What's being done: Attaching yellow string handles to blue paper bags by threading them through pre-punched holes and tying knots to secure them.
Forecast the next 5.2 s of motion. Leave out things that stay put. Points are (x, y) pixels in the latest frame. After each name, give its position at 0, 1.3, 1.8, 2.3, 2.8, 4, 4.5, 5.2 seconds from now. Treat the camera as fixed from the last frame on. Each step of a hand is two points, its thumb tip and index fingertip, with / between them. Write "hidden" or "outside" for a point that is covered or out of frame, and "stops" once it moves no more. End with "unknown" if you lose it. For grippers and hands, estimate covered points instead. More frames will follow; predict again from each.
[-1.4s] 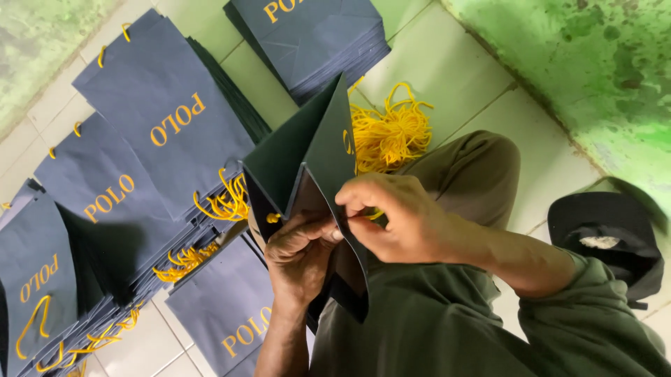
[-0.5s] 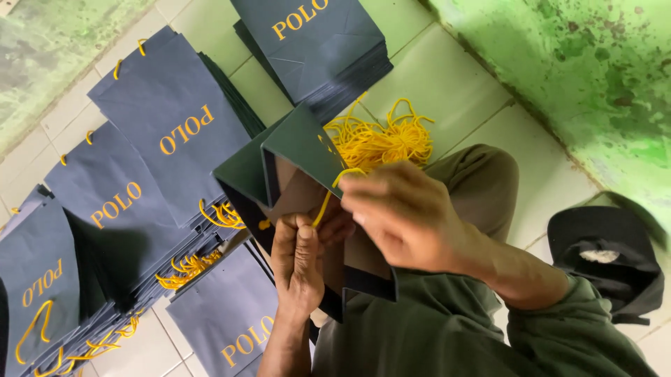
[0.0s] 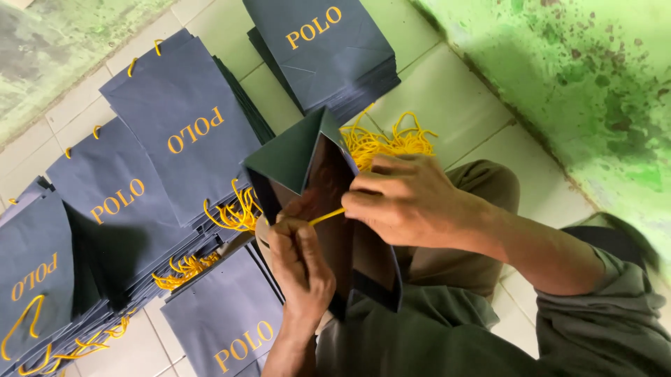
blue POLO paper bag: (323, 209) (325, 202) (319, 205) (313, 206) (313, 200) (310, 201) (314, 199) (307, 196)
yellow string handle: (329, 215) (344, 206) (333, 201) (334, 206) (334, 213) (325, 213) (338, 211) (319, 189)
left hand: (310, 229)/(312, 228) (333, 209)/(333, 203) (329, 205)/(333, 208) (324, 205)/(333, 210) (326, 211)/(340, 214) (310, 216)/(313, 225) (342, 215)/(338, 211) (342, 240)/(341, 235)
right hand: (349, 203)/(354, 203) (352, 206)/(342, 204) (339, 191)/(324, 199) (336, 196)/(335, 208) (333, 208)/(325, 211) (341, 194)/(342, 211) (349, 193)/(351, 211) (349, 171)/(353, 127)

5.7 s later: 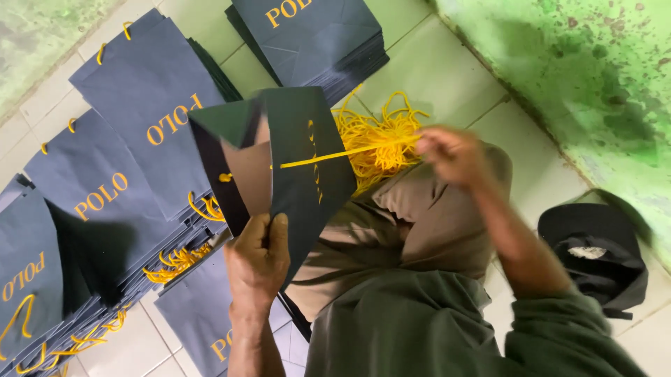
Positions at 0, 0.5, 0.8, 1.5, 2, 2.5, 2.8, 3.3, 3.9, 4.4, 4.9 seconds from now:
yellow string handle: (351, 153) (355, 156) (332, 167) (315, 154) (316, 153) (325, 150) (326, 151) (323, 150) (328, 154) (319, 155) (314, 155)
left hand: (279, 220)/(277, 232) (291, 239)/(286, 219) (295, 230)/(295, 221) (310, 236)/(308, 225) (314, 239)/(311, 223) (319, 246)/(314, 226) (324, 248)/(318, 226) (322, 245)/(317, 221) stops
right hand: (421, 144)/(416, 135) (452, 178)/(452, 175) (383, 240)/(367, 234) (317, 210)/(313, 211) (319, 219)/(321, 214) (325, 214)/(327, 211) (330, 215)/(331, 210) (331, 210)/(325, 206) (323, 215)/(325, 208) (330, 212)/(327, 211) (325, 213)/(322, 210)

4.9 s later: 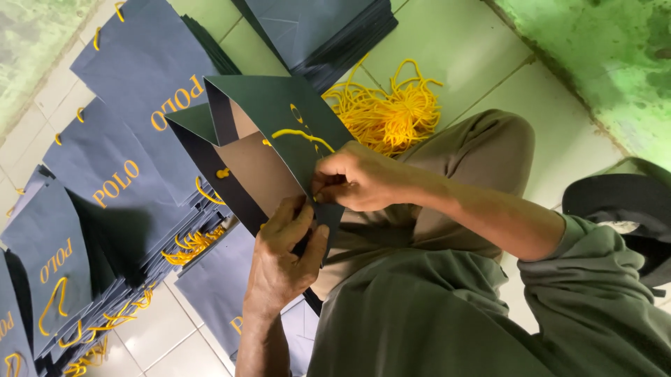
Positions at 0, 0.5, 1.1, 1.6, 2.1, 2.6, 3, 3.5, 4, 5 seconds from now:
blue POLO paper bag: (270, 157) (270, 158) (272, 169) (268, 170) (269, 170) (272, 166) (266, 172) (270, 171) (275, 163) (283, 165)
yellow string handle: (312, 138) (323, 134) (314, 143) (303, 144) (318, 138) (315, 131) (307, 134) (312, 128) (325, 130) (318, 123)
left hand: (323, 232)/(320, 211) (318, 227)/(317, 205) (320, 210)/(319, 207) (313, 206)/(312, 202) (313, 205)/(310, 202) (307, 198)/(309, 197) (305, 183)/(308, 186) (318, 191)/(318, 190) (316, 182)/(321, 191) (306, 178)/(312, 177)
right hand: (327, 200)/(323, 198) (322, 198)/(324, 193) (329, 195)/(340, 202) (333, 191)/(330, 197) (326, 187)/(306, 199) (324, 195)/(312, 174) (330, 185)/(318, 157) (331, 179)/(317, 157) (333, 185)/(304, 183) (324, 165)/(317, 169)

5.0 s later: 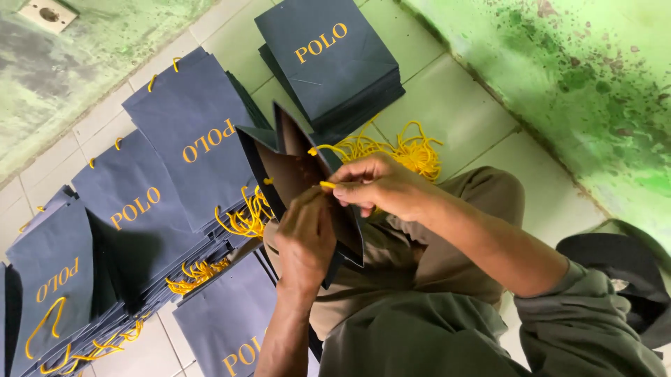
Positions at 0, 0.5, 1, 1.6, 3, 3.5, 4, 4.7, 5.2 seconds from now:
blue POLO paper bag: (302, 188) (292, 184) (281, 188) (282, 194) (283, 198) (281, 201) (283, 204) (287, 196) (283, 206)
yellow string handle: (335, 155) (328, 155) (318, 160) (315, 162) (316, 163) (318, 169) (324, 180) (350, 146) (292, 209)
left hand: (322, 200)/(327, 200) (320, 202)/(322, 199) (313, 201)/(313, 201) (304, 207)/(306, 206) (323, 220)/(319, 213) (323, 229)/(315, 236) (357, 248)/(320, 233) (348, 247)/(306, 208) (287, 258)/(283, 253)
right hand: (337, 192)/(330, 196) (339, 190)/(314, 190) (322, 197)/(314, 194) (320, 203)/(319, 204) (324, 201)/(321, 213) (321, 212)/(323, 222) (339, 186)/(321, 170) (377, 142)/(370, 141) (313, 330)/(300, 278)

